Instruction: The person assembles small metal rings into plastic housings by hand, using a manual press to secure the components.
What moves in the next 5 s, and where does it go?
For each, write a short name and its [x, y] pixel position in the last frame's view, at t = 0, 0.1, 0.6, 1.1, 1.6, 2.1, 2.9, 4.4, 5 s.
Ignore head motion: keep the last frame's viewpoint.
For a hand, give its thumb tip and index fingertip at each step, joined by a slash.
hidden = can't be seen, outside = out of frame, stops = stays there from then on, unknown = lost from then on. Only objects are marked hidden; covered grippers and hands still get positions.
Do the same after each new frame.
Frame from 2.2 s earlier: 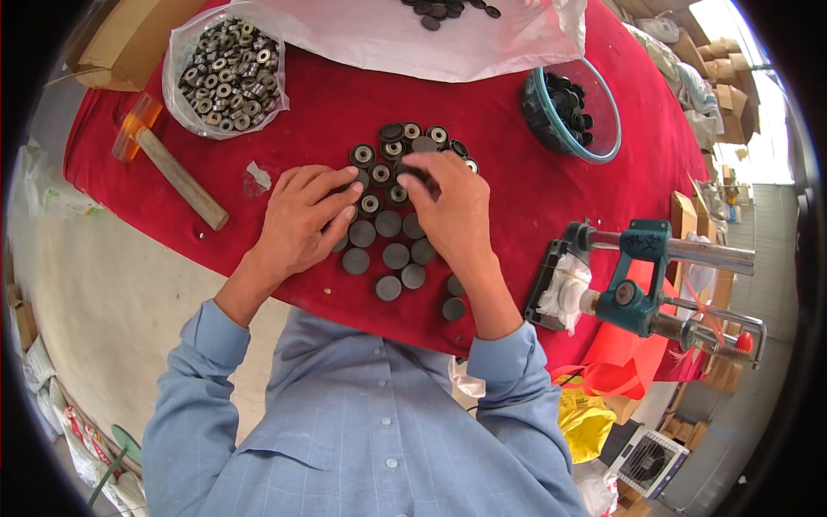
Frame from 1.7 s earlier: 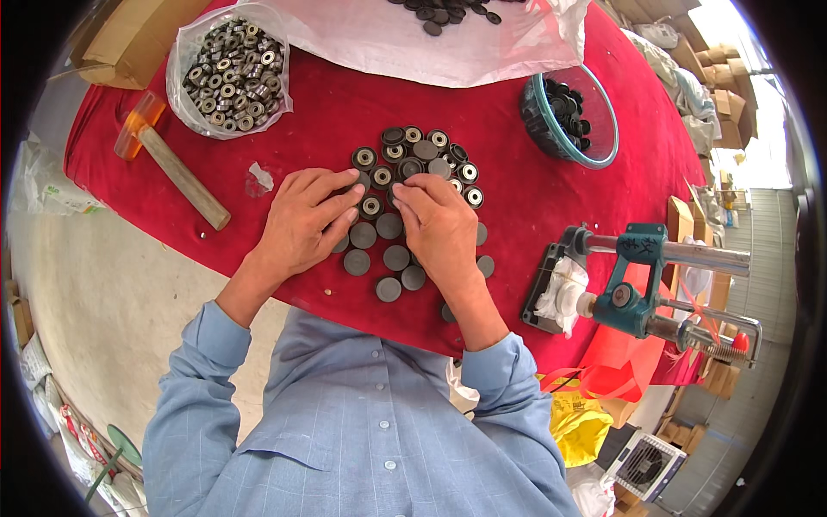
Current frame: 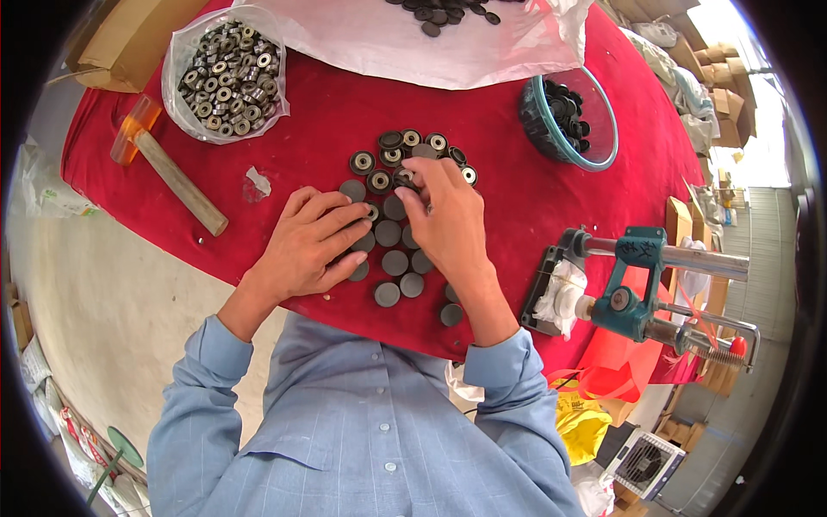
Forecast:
black plastic cap: [406, 177] [383, 195] [369, 201] [366, 208] [368, 211] stops
black plastic cap: [438, 174] [438, 174] [438, 174] [438, 174] [438, 174] [433, 170] [430, 207] stops
black plastic cap: [390, 140] [390, 140] [390, 140] [390, 140] [390, 140] [390, 140] [388, 146] [341, 140] [363, 153]
left hand: [353, 252]/[363, 226] [350, 245]/[354, 220] [340, 225]/[343, 210] [343, 226]/[352, 205] [345, 239]/[360, 216] [352, 195]/[363, 176] [387, 155]/[393, 134] [334, 138]/[335, 130] [343, 165]/[352, 154]
right hand: [402, 194]/[403, 172] [384, 205]/[383, 189] [378, 214]/[375, 205] [381, 232]/[367, 212] [375, 245]/[368, 220] [434, 183]/[451, 160] [431, 229]/[429, 208] [433, 249]/[429, 213] [437, 252]/[431, 211]

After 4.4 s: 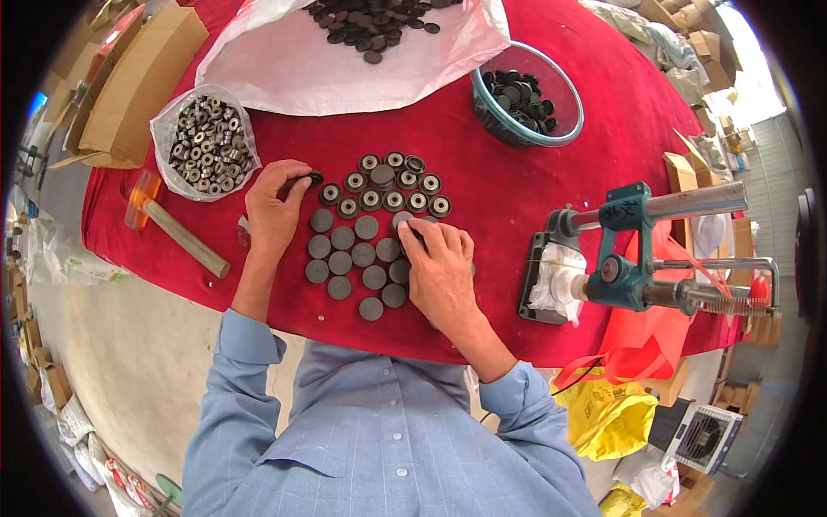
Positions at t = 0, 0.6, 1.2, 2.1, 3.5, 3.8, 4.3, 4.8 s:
black plastic cap: [313, 178] [331, 186] stops
black plastic cap: [382, 173] [382, 173] [382, 173] [378, 176] [336, 212] stops
black plastic cap: [415, 164] [415, 164] [415, 164] [415, 164] [415, 164] [425, 164] [442, 163] [441, 203]
left hand: [308, 178]/[307, 170] [320, 200]/[324, 189] [331, 220]/[337, 200] [336, 218]/[340, 203] [338, 233]/[349, 207] [343, 247]/[351, 214] [342, 244]/[352, 219] [336, 243]/[352, 218]
right hand: [417, 260]/[404, 227] [422, 262]/[405, 225] [411, 199]/[409, 170] [386, 187]/[385, 171] [374, 244]/[359, 218] [401, 181]/[400, 167] [434, 166]/[441, 152] [449, 208]/[446, 198]

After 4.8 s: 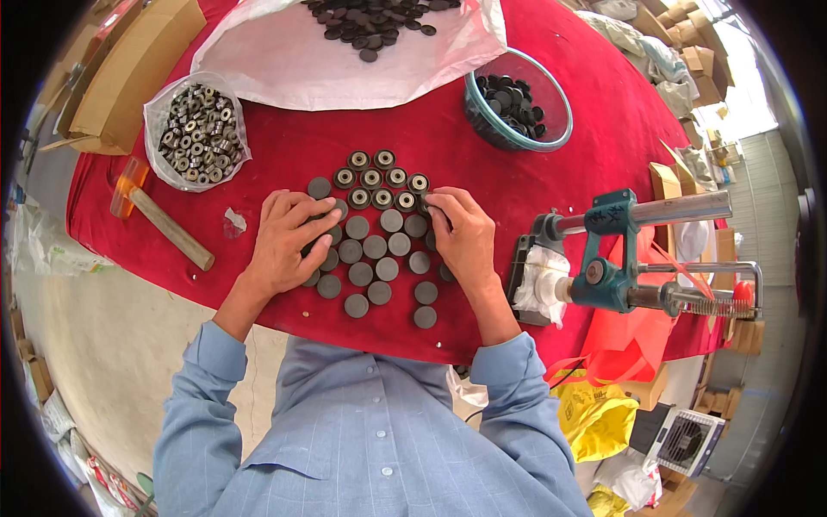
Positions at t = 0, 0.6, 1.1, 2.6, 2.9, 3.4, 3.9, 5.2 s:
handful of black plastic caps: hidden hidden hidden [510, 92] [530, 82] [384, 160] hidden hidden
black plastic cap: hidden hidden hidden hidden hidden hidden [434, 186] [407, 195]
black plastic cap: hidden hidden hidden hidden hidden hidden [342, 193] [359, 197]
left hand: [321, 239]/[338, 214] [320, 245]/[337, 216] [326, 241]/[337, 215] [324, 227]/[324, 191] [325, 225]/[324, 191] [334, 190]/[330, 152] [341, 203]/[335, 177] [349, 223]/[357, 205]
right hand: [435, 207]/[433, 197] [443, 238]/[430, 212] [433, 238]/[428, 211] [508, 96]/[515, 88] [518, 89]/[519, 79] [394, 160]/[389, 135] [435, 190]/[438, 169] [407, 203]/[409, 183]

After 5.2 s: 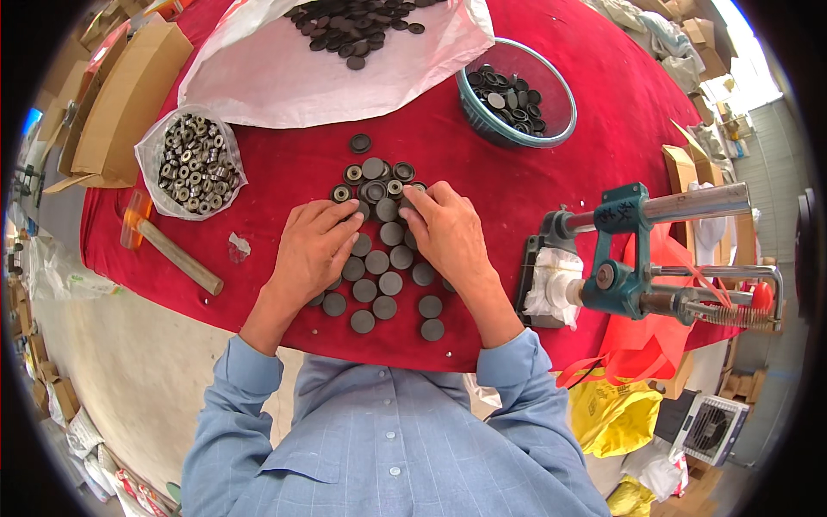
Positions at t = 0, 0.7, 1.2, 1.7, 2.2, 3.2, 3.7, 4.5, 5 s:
left hand: [352, 237]/[358, 219] [358, 244]/[361, 219] [357, 246]/[361, 218] [359, 247]/[362, 218] [353, 241]/[362, 216] [361, 237]/[362, 211] [328, 198]/[325, 192] [344, 205]/[342, 199] [347, 222]/[353, 206]
right hand: [409, 212]/[409, 191] [418, 230]/[410, 202] [418, 236]/[415, 206] [418, 247]/[407, 216] [387, 218]/[392, 191] [412, 218]/[419, 192] [415, 212]/[422, 186] [371, 243]/[358, 216] [371, 248]/[364, 226]

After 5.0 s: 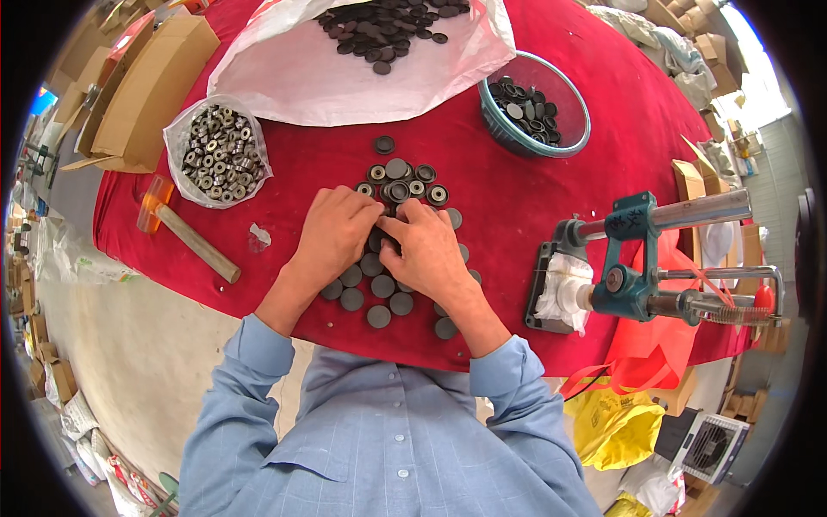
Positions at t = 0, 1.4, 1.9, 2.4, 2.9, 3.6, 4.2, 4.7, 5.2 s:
black plastic cap: [397, 168] [397, 168] [399, 172] [448, 176] [436, 194] [437, 193] hidden hidden [440, 193]
black plastic cap: [398, 191] [398, 191] [398, 191] [398, 191] [398, 191] [398, 191] [389, 194] [402, 206] [401, 209]
left hand: [367, 220]/[375, 205] [369, 223]/[374, 197] [359, 222]/[359, 206] [376, 232]/[382, 218] [376, 233]/[381, 218] [375, 232]/[381, 217] [379, 241]/[383, 216] stops
right hand: [389, 246]/[383, 225] [390, 210]/[380, 202] [397, 180]/[393, 156] [458, 170]/[450, 158] [444, 190]/[442, 181] [450, 219]/[442, 187] [387, 193]/[390, 180] [410, 210]/[406, 199] [419, 239]/[407, 216]

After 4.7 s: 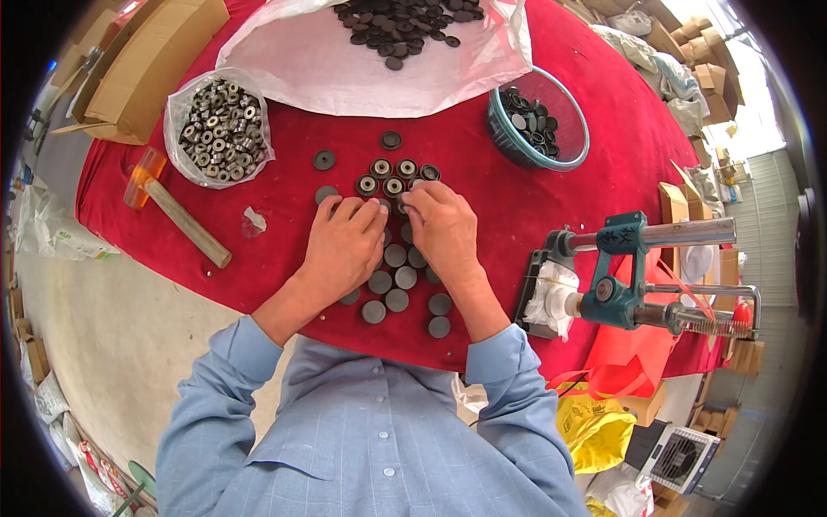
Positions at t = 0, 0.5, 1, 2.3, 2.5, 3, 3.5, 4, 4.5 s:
black plastic cap: [390, 141] [390, 141] [390, 141] [360, 176] [363, 176] hidden hidden hidden hidden
black plastic cap: [429, 172] [429, 172] [427, 170] [416, 185] [418, 185] [418, 185] [418, 185] [418, 185] hidden
handful of black plastic caps: hidden hidden hidden hidden hidden hidden [527, 119] [539, 114] [378, 154]
left hand: [375, 239]/[382, 212] [376, 239]/[384, 210] [365, 172]/[370, 151] [359, 177]/[368, 156] [360, 181]/[367, 162] [363, 202]/[371, 183] [367, 228]/[366, 189] [369, 227]/[369, 188] [362, 146]/[380, 136]
right hand: [409, 207]/[406, 196] [416, 237]/[405, 213] [429, 178]/[430, 156] [422, 207]/[417, 194] [438, 198]/[431, 188] [511, 132]/[523, 119] [521, 123]/[523, 112] [536, 109]/[540, 108] [381, 150]/[374, 154]

